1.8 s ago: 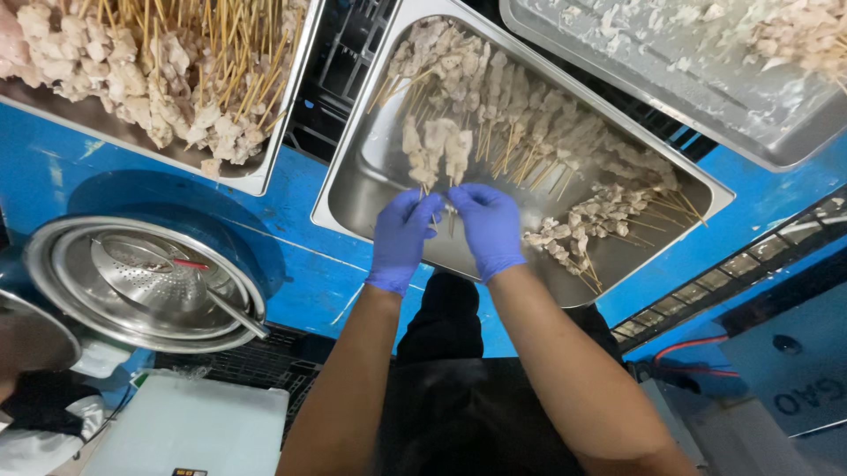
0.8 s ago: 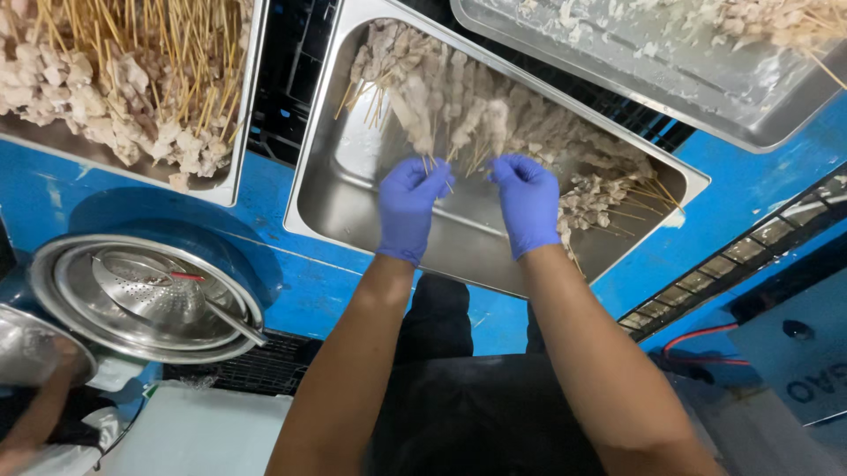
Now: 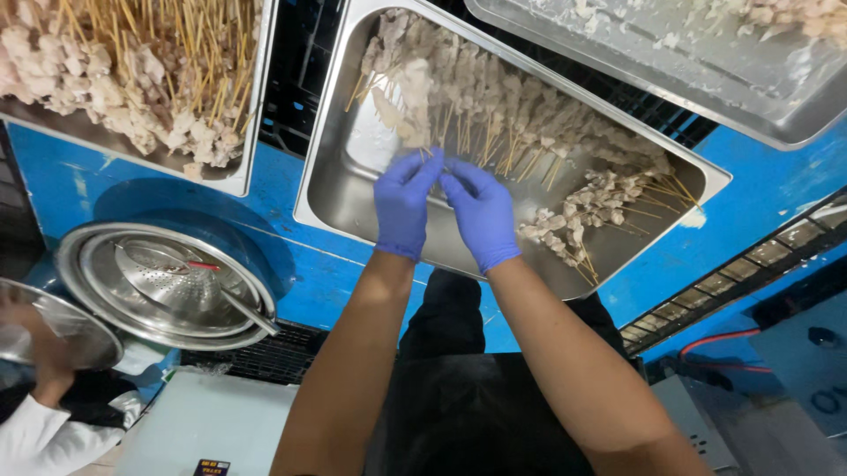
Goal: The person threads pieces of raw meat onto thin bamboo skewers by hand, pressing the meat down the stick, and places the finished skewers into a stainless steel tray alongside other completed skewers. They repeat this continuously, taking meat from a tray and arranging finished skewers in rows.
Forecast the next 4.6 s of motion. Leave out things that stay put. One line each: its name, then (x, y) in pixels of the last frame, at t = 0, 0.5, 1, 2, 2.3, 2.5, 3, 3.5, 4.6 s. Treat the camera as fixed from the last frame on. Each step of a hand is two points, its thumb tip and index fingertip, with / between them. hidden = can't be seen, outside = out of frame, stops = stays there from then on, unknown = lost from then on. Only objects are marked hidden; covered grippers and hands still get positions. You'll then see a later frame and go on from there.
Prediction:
bunch of meat skewers: (408, 106) (380, 107) (369, 87) (384, 62) (393, 51) (393, 51) hidden hidden hidden
left hand: (435, 161)/(436, 158) (400, 159)/(396, 147) (381, 133)/(372, 126) (380, 122)/(389, 114) (372, 103)/(384, 100) (368, 90)/(377, 87) (419, 157)/(409, 149) (419, 124)/(424, 140) (737, 248)/(750, 262)
right hand: (448, 180)/(447, 166) (443, 182)/(436, 185) (411, 185)/(404, 179) (382, 137)/(378, 133) (392, 125)/(383, 122) (394, 115)/(386, 113) (433, 231)/(421, 228) (587, 250)/(571, 242) (831, 18)/outside

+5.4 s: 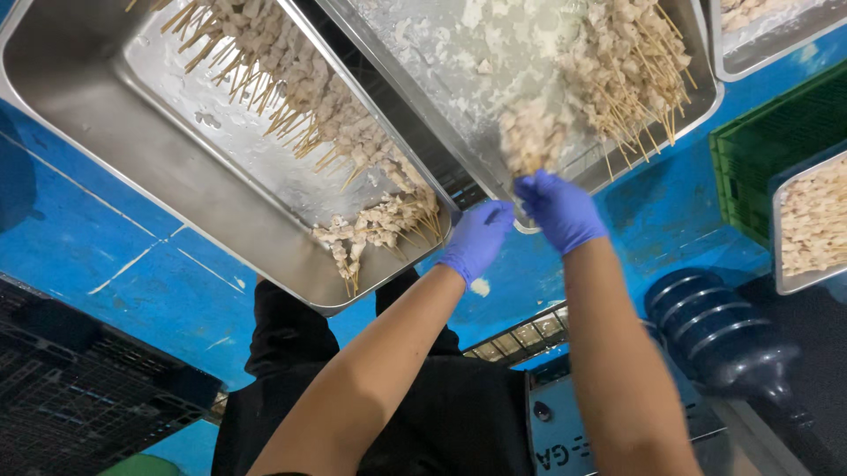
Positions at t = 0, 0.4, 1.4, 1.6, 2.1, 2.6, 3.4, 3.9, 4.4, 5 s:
bunch of meat skewers: (532, 135) (542, 159) (561, 166) (496, 178) (245, 153) (72, 59) (133, 65) (96, 40) (176, 69) (232, 43)
left hand: (515, 210)/(517, 210) (511, 214)/(508, 207) (527, 237)/(525, 226) (494, 239)/(500, 234) (238, 213)/(256, 205) (61, 127)/(83, 134) (110, 123)/(127, 128) (101, 108)/(117, 116) (141, 120)/(167, 122) (210, 87)/(219, 90)
right hand: (539, 169)/(523, 174) (547, 188)/(524, 190) (557, 216)/(549, 225) (498, 243)/(485, 238) (279, 233)/(268, 228) outside (181, 129)/(184, 131) (199, 52)/(206, 52) (158, 158)/(168, 142) (263, 131)/(269, 123)

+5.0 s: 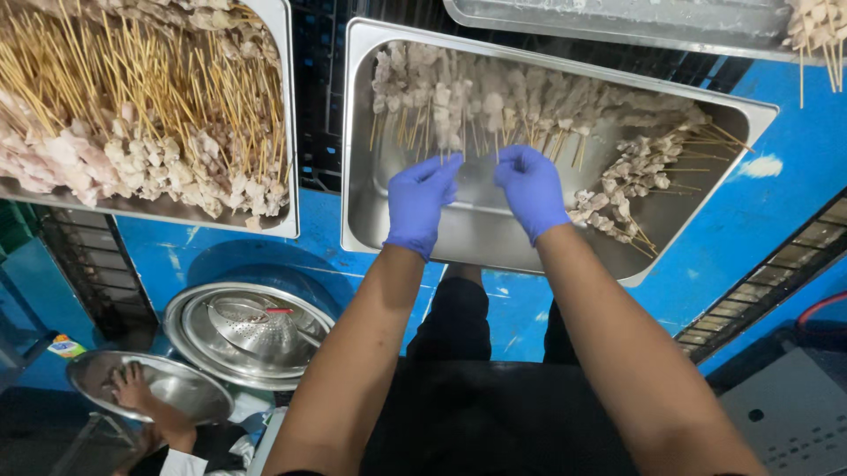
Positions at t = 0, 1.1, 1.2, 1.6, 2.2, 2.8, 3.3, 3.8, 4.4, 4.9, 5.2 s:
bunch of meat skewers: (449, 116) (440, 99) (450, 100) hidden hidden hidden hidden hidden hidden hidden hidden
bunch of meat skewers: (817, 24) (817, 24) (817, 24) (817, 24) outside outside outside (719, 128) (567, 160) (539, 115) (552, 100)
left hand: (455, 160)/(455, 158) (435, 130)/(445, 142) (438, 145)/(447, 157) (449, 195)/(470, 210) (821, 154)/(807, 153) outside (823, 86)/(821, 101) (738, 206)/(748, 199) (504, 177)/(513, 171) (477, 157)/(479, 161) (467, 154)/(470, 152)
right hand: (497, 166)/(496, 156) (440, 144)/(442, 162) (441, 150)/(451, 160) (567, 167)/(570, 163) (804, 58)/outside outside outside (759, 207)/(741, 221) (569, 200)/(551, 207) (530, 158)/(513, 158) (540, 125)/(524, 119)

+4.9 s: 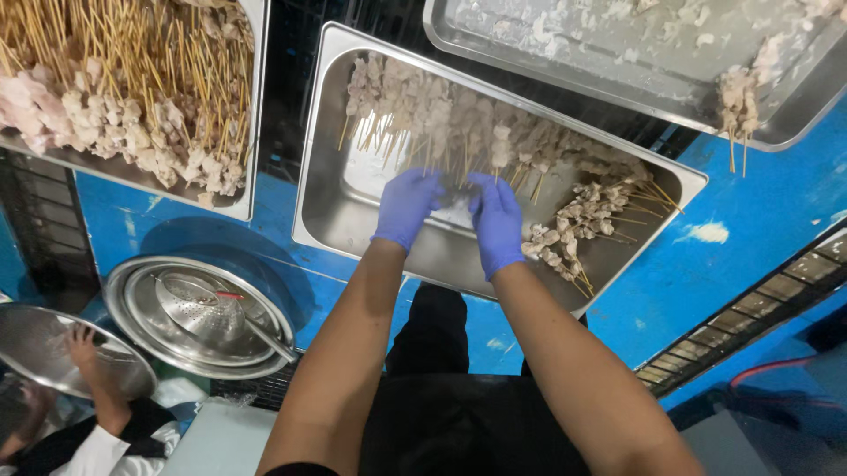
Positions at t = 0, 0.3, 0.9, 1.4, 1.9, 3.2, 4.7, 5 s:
bunch of meat skewers: (737, 103) (737, 103) (737, 103) (737, 103) (737, 103) (568, 205) (441, 219) (443, 212)
left hand: (438, 174)/(441, 178) (429, 170)/(434, 168) (429, 171)/(430, 169) (425, 168)/(422, 164) (428, 193)/(447, 222) (565, 276)/(566, 261) (447, 287)/(457, 280) (452, 280)/(460, 272)
right hand: (487, 183)/(471, 181) (499, 155)/(487, 146) (425, 189)/(421, 182) (494, 204)/(490, 198) (593, 206)/(597, 210) (568, 262)/(551, 257) (505, 197)/(497, 193) (471, 255)/(461, 251)

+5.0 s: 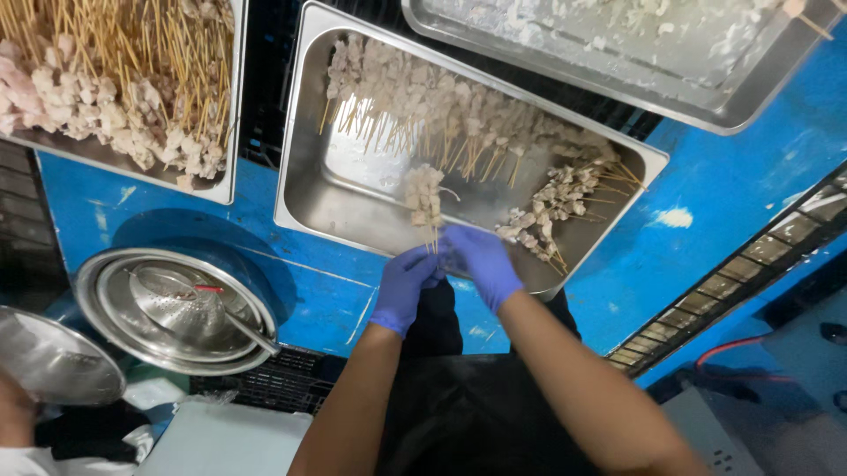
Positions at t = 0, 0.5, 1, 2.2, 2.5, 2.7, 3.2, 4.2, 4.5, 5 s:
bunch of meat skewers: (423, 196) (456, 154) (448, 135) hidden hidden hidden hidden hidden hidden hidden
bunch of meat skewers: hidden hidden hidden hidden outside outside outside (645, 149) (538, 195) (565, 205)
left hand: (433, 259)/(442, 252) (457, 221)/(463, 217) (451, 201)/(461, 196) (425, 196)/(431, 204) (488, 251)/(496, 249) (544, 264)/(551, 258) (618, 246)/(627, 248) (631, 230)/(622, 228) (491, 252)/(497, 250) (525, 186)/(527, 189)
right hand: (452, 235)/(441, 232) (492, 213)/(487, 205) (470, 180)/(469, 175) (632, 144)/(624, 137) (788, 24)/outside outside (738, 32)/(771, 23) (644, 213)/(632, 228) (559, 248)/(554, 260) (572, 261)/(561, 275)

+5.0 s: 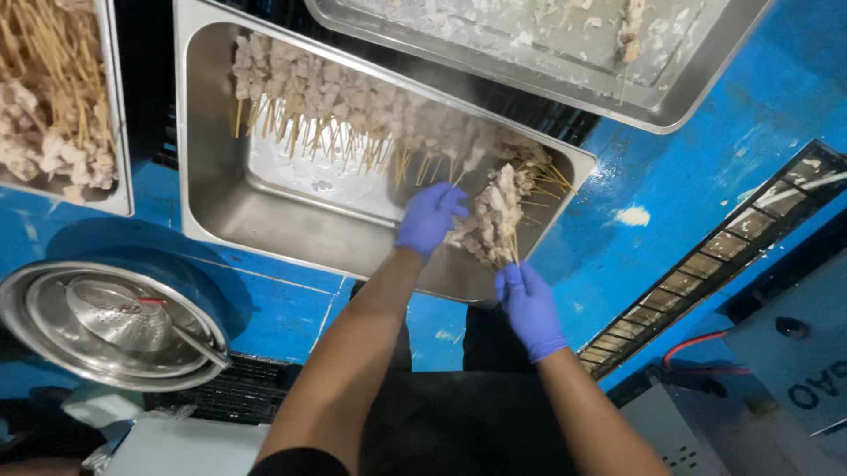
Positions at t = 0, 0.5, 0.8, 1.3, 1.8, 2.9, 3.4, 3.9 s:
bunch of meat skewers: (502, 209) (488, 191) (473, 172) (483, 191) (509, 199) (444, 144) hidden hidden
single meat skewer: (630, 32) (630, 32) (630, 32) (630, 32) (630, 32) (630, 32) (645, 18) (659, 56)
left hand: (458, 190)/(463, 192) (464, 239)/(466, 246) (456, 221)/(457, 230) (446, 216)/(443, 212) (456, 187)/(451, 182) (433, 177)/(432, 177) (434, 198)/(436, 195) (474, 196)/(478, 196)
right hand: (509, 268)/(499, 283) (474, 233)/(461, 238) (462, 222)/(448, 233) (486, 237)/(467, 249) (511, 260)/(493, 274) (444, 182)/(438, 176) (613, 94)/(627, 96) (613, 126)/(614, 135)

